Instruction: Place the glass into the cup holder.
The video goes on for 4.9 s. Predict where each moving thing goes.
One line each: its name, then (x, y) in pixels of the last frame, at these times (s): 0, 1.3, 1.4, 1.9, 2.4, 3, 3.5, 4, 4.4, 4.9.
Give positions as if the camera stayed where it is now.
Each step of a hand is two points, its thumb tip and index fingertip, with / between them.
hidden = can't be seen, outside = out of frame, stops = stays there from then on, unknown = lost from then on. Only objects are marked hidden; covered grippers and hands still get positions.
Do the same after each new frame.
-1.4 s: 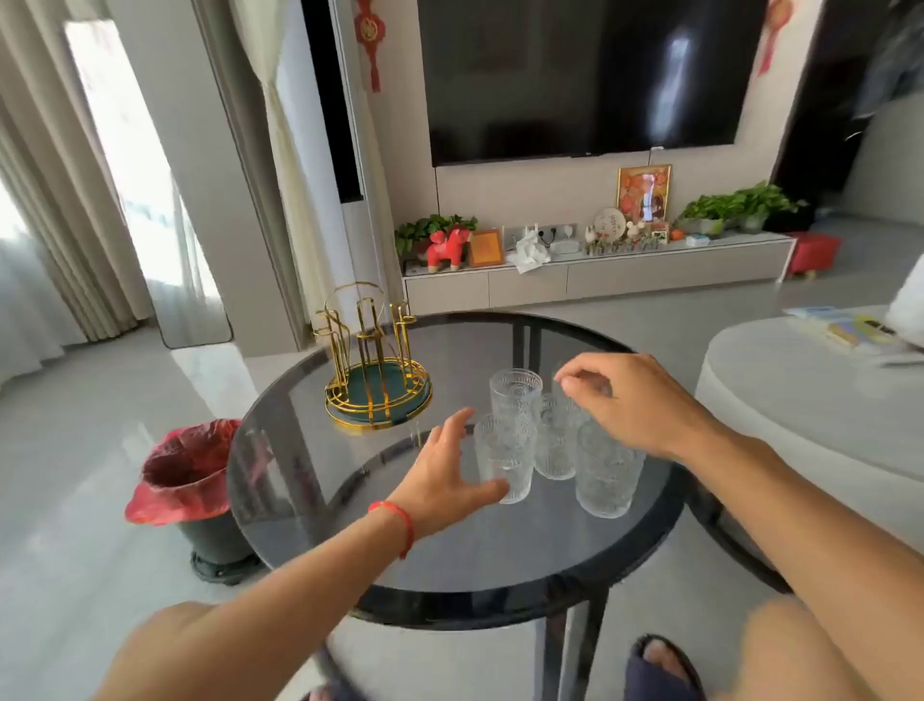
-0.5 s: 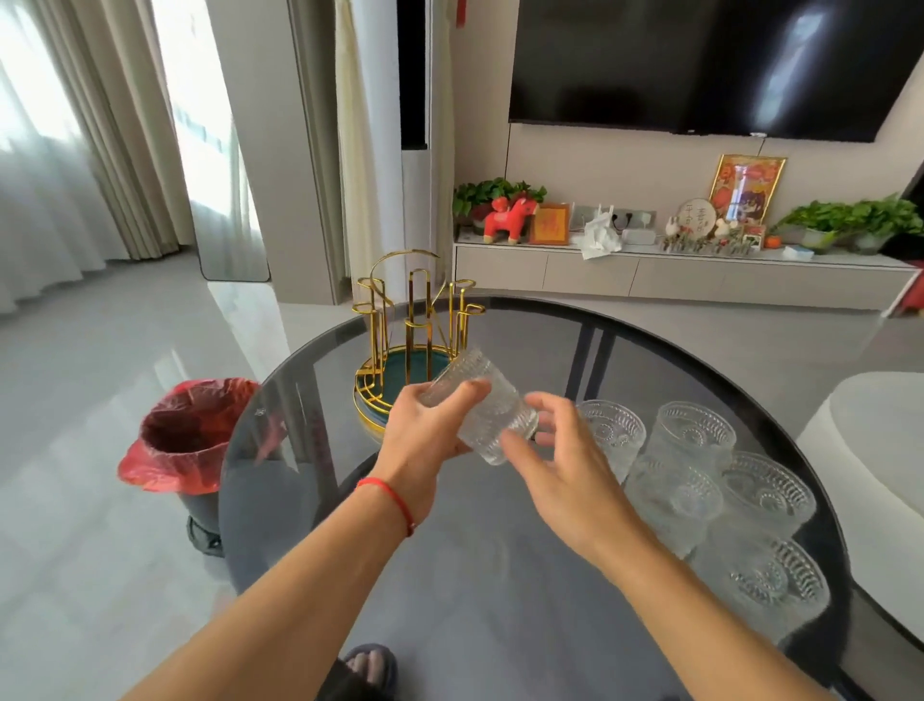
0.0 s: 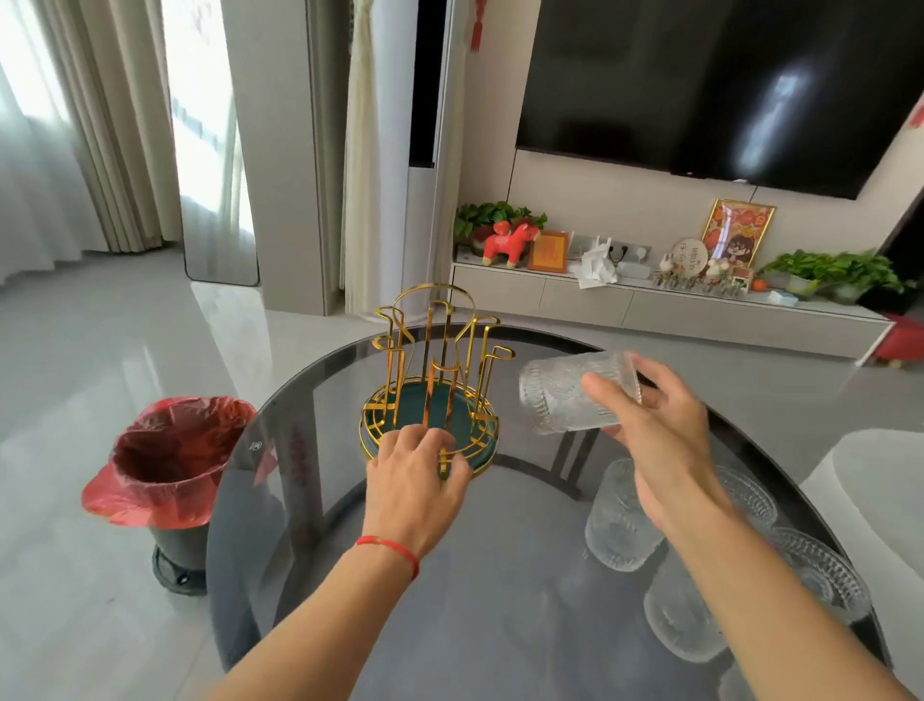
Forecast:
clear ribbed glass: (577, 392) (436, 329) stops
clear ribbed glass: (625, 517) (625, 517) (625, 517) (625, 517) (626, 511) (535, 466) (544, 468) (485, 225) (393, 267) (387, 322)
left hand: (461, 451)/(454, 445) (449, 474)/(444, 453) (450, 474)/(444, 452) (552, 523)/(544, 466) (649, 531)/(611, 446) (546, 456)/(497, 435) (456, 418)/(454, 430) (453, 473)/(442, 426) (439, 487)/(440, 425) (444, 497)/(452, 435)
right hand: (583, 374)/(617, 350) (445, 333)/(430, 293) (447, 332)/(429, 294) (623, 394)/(602, 386) (715, 517)/(686, 494) (614, 496)/(598, 458) (565, 458)/(572, 451) (491, 201)/(530, 181) (382, 238)/(412, 208) (372, 305)/(392, 271)

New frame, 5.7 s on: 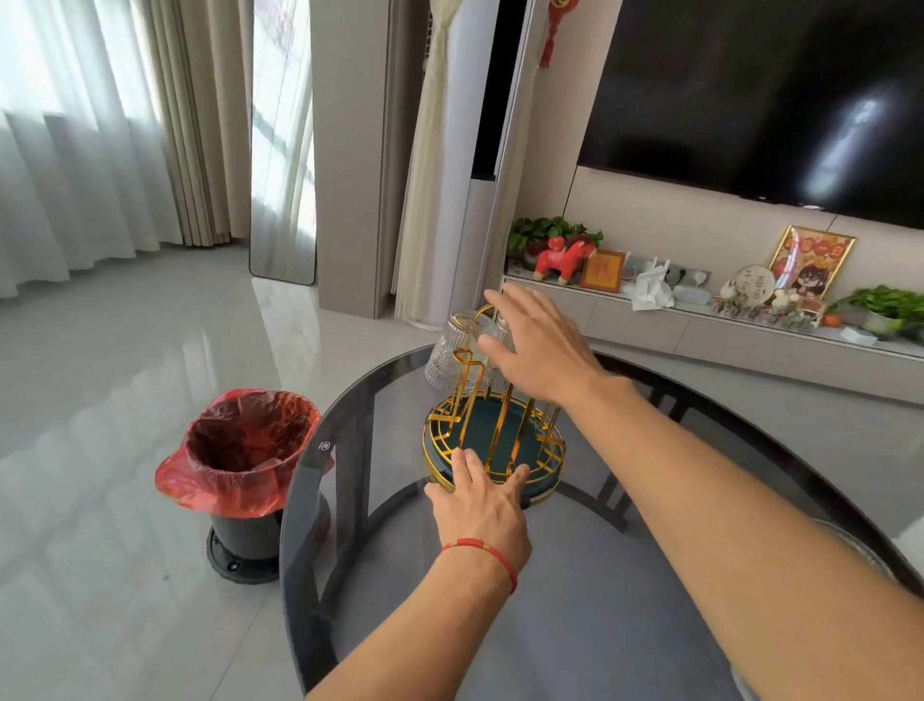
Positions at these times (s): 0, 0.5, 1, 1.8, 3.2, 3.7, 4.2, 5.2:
clear ribbed glass: outside outside outside (727, 620) (608, 336) (562, 364) (557, 372) (564, 373)
left hand: (509, 519)/(522, 454) (577, 522)/(564, 479) outside/(787, 635) (754, 638)/(675, 525) (542, 507)/(532, 499) (547, 506)/(534, 496) (545, 509)/(532, 498) outside/(821, 670)
right hand: (482, 335)/(491, 290) (649, 508)/(629, 472) outside outside (602, 319)/(638, 293) (547, 359)/(571, 315) (544, 365)/(560, 319) outside

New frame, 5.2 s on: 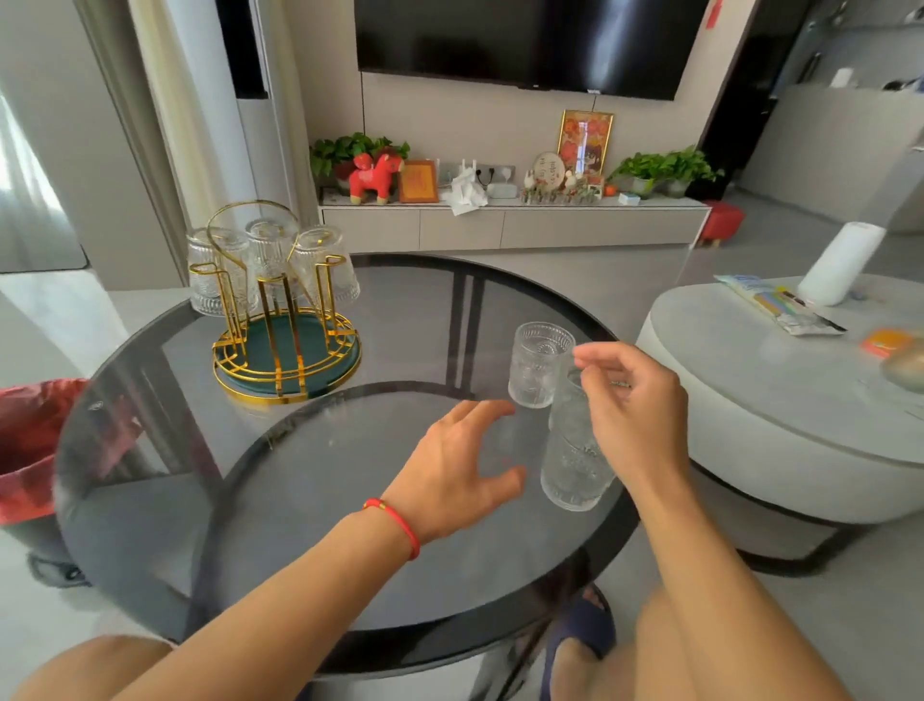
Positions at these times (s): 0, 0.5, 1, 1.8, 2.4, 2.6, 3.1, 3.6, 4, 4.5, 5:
clear ribbed glass: (579, 460) (600, 458) (444, 398) (400, 333) (219, 211) (215, 243) (213, 298) stops
clear ribbed glass: (539, 364) (539, 364) (539, 364) (539, 364) (539, 364) (539, 364) (539, 364) (539, 364) (539, 364) (517, 362) (409, 373)
left hand: (522, 469)/(512, 406) (622, 471)/(572, 374) (449, 382)/(418, 364) (317, 392)/(320, 374) (328, 403)/(309, 382) (330, 407)/(308, 378) (328, 414)/(306, 381) (328, 417)/(304, 379) (352, 413)/(333, 373) (431, 412)/(423, 366) (432, 379)/(382, 343)
right hand: (593, 372)/(573, 353) (650, 378)/(641, 366) (481, 391)/(476, 385) (420, 315)/(411, 320) (190, 176)/(247, 140) (180, 210)/(230, 170) (171, 270)/(223, 246) (203, 256)/(241, 244) (448, 358)/(457, 329) (501, 361)/(530, 331) (419, 350)/(432, 322)

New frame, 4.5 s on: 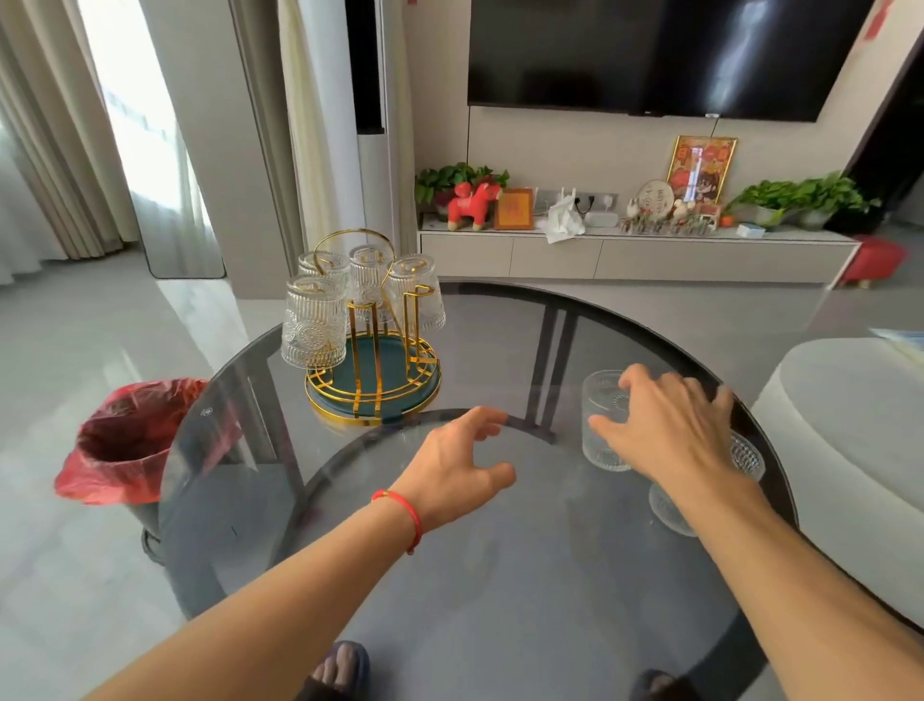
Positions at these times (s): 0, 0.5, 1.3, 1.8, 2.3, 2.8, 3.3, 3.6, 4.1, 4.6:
clear ribbed glass: (611, 419) (489, 421) (484, 303) (403, 298) (406, 323) stops
clear ribbed glass: (707, 483) (707, 483) (707, 483) (707, 483) (707, 483) (707, 483) (682, 480) (573, 466) (459, 389) (367, 294)
left hand: (508, 466)/(503, 412) (513, 433)/(463, 384) (426, 427)/(409, 401) (425, 436)/(404, 418) (423, 441)/(400, 420) (419, 449)/(392, 439) (474, 453)/(468, 421) (579, 525)/(551, 419) (493, 386)/(450, 359) (366, 442)/(366, 407)
right hand: (592, 416)/(629, 385) (502, 400)/(518, 367) (504, 285)/(533, 277) (381, 269)/(419, 243) (390, 311)/(419, 268) (558, 430)/(569, 393) (649, 466)/(668, 410) (546, 466)/(562, 395) (495, 385)/(466, 393) (373, 290)/(392, 231)

